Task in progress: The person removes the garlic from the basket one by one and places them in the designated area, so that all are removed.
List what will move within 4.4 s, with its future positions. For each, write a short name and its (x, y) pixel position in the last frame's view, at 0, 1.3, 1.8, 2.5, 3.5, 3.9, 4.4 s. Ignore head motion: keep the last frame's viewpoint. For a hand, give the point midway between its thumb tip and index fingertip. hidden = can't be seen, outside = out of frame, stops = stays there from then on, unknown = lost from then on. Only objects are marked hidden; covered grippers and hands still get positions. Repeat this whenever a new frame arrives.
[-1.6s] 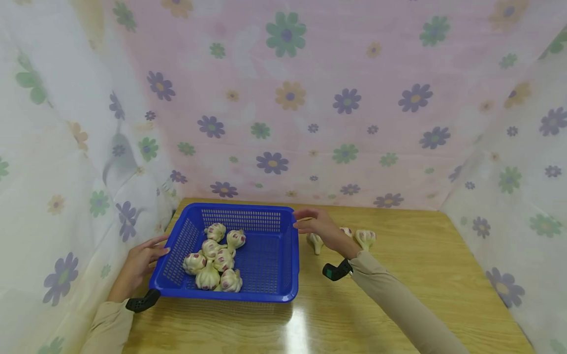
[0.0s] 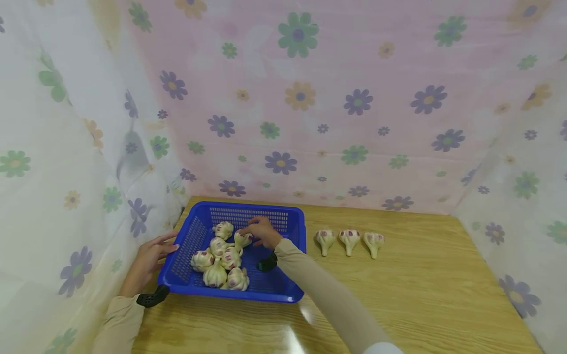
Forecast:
white garlic bulb with purple streaks: (243, 239) (241, 232) (245, 230) (255, 229) (272, 224) (283, 223) (296, 224)
right hand: (248, 229) (245, 226) (247, 224) (258, 224) (279, 222) (289, 220) (303, 218)

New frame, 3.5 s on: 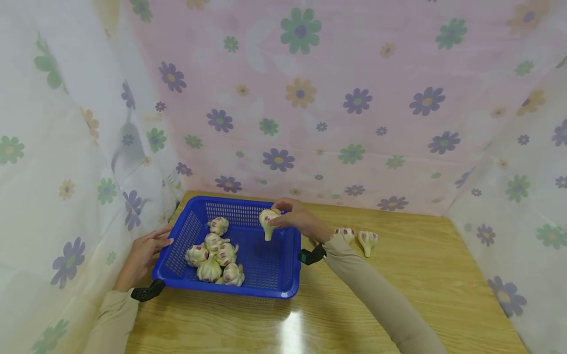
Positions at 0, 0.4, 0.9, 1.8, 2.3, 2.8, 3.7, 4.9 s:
white garlic bulb with purple streaks: (268, 220) (278, 219) (293, 221) (325, 230) (346, 232) (364, 233) (381, 242) (391, 243)
right hand: (275, 218) (285, 216) (299, 216) (332, 224) (353, 226) (369, 228) (388, 235) (395, 237)

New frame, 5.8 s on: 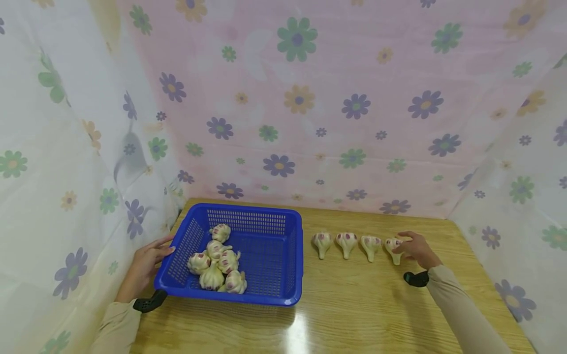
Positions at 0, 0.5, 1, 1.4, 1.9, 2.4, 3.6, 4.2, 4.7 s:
right hand: (402, 242) (404, 232) (383, 224) (358, 223) (335, 229) (321, 238) (271, 252) (250, 269) (240, 279)

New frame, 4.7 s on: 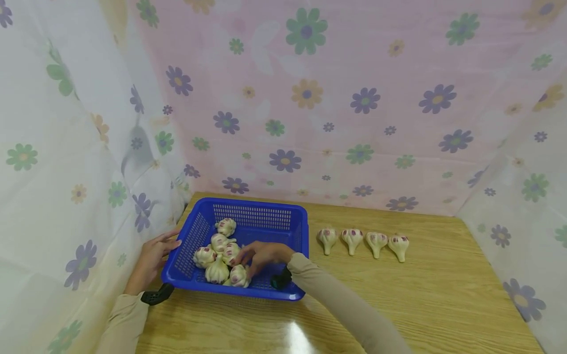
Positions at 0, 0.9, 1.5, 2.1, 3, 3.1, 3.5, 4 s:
white garlic bulb with purple streaks: (239, 276) (237, 275) (234, 274) (238, 266) (269, 254) (272, 253) (284, 254) (297, 254)
right hand: (246, 273) (244, 271) (237, 273) (240, 263) (271, 248) (274, 248) (286, 247) (301, 245)

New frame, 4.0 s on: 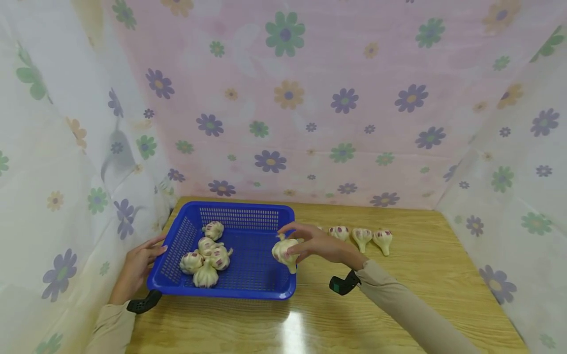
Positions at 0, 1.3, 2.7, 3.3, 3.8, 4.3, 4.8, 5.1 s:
white garlic bulb with purple streaks: (285, 253) (321, 250) (355, 251) (366, 249) (383, 241) (403, 238) stops
right hand: (288, 244) (326, 241) (363, 241) (376, 238) (393, 232) (411, 230) stops

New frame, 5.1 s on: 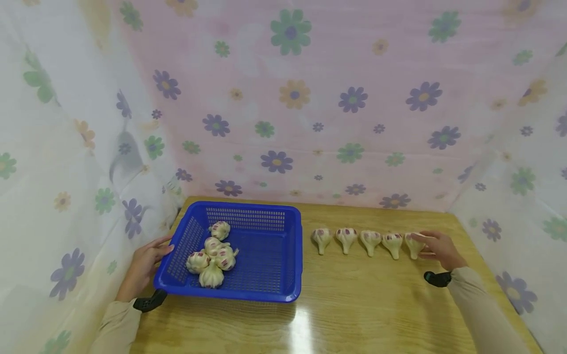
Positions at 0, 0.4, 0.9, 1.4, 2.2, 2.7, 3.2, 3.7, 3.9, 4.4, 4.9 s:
right hand: (424, 234) (424, 234) (428, 236) (425, 236) (377, 227) (339, 231) (307, 235) (283, 239) (274, 241) (255, 244) (235, 253)

